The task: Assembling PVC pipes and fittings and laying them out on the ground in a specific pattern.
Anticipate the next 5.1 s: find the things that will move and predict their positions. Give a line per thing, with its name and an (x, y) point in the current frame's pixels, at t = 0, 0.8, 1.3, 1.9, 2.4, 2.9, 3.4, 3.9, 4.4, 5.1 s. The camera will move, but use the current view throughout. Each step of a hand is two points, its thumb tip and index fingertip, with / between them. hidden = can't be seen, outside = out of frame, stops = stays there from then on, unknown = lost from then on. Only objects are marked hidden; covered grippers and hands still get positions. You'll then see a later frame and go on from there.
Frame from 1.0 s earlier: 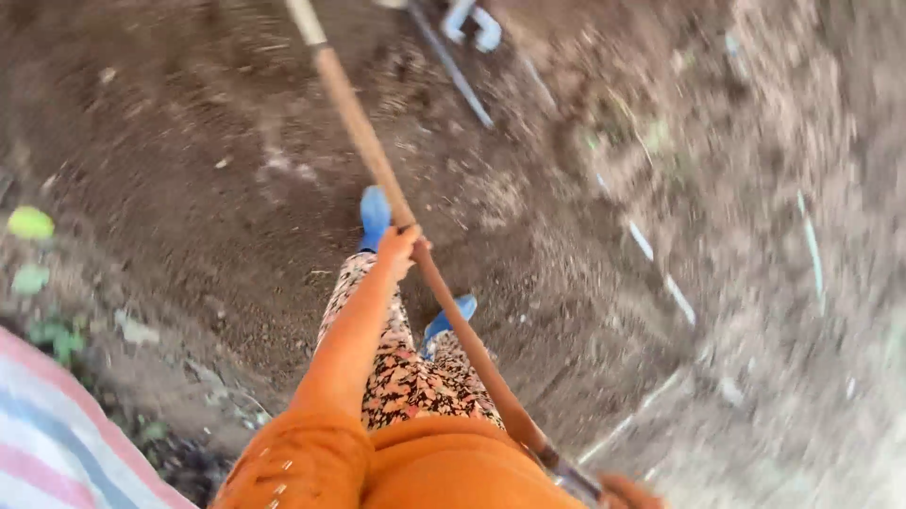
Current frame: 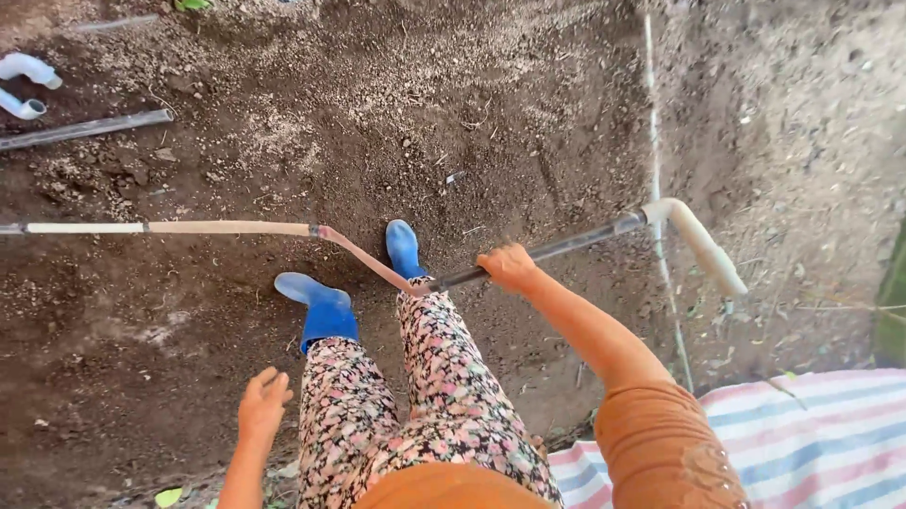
long jointed PVC pipe with elbow end: (212, 228) (417, 117) stops
left hand: (285, 373)/(273, 368) (303, 375)/(297, 368) (421, 332)/(410, 317) (251, 339)/(244, 339) (178, 215)/(180, 224) (154, 77)/(159, 84) outside outside outside outside
right hand: (484, 273)/(489, 270) (515, 285)/(503, 273) (537, 441)/(539, 436) (522, 282)/(531, 277) (453, 223)/(469, 220) (409, 14)/(420, 18) outside outside outside outside

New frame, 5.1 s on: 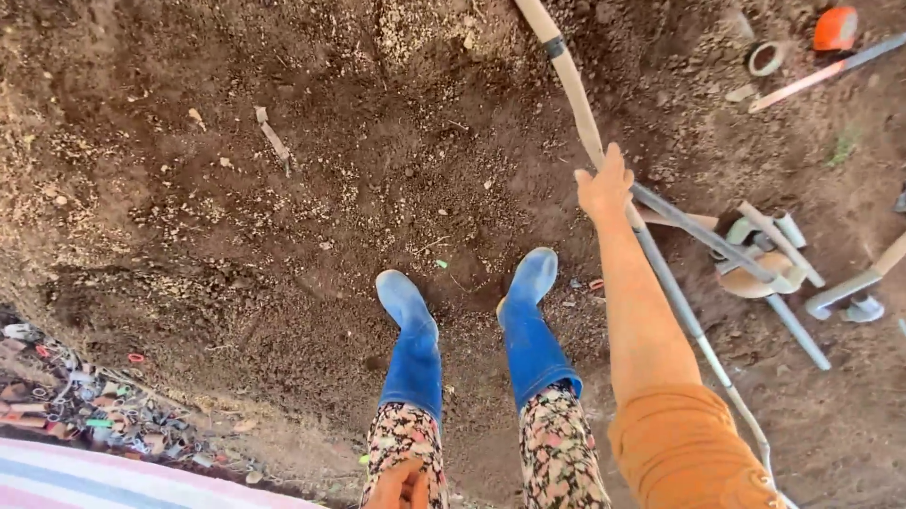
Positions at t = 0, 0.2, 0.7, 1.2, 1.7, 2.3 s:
long jointed PVC pipe with elbow end: (665, 280) (660, 272) (642, 326) (588, 388) (564, 398) (527, 397)
left hand: (425, 484)/(418, 461) (418, 487)/(412, 468) (410, 479)/(409, 468) (392, 484)/(394, 469) outside/(400, 502) outside
right hand: (583, 171)/(616, 145) (582, 159)/(612, 133) (554, 241)/(551, 244) (503, 370)/(500, 369) (470, 368)/(468, 372) (443, 384)/(443, 359)

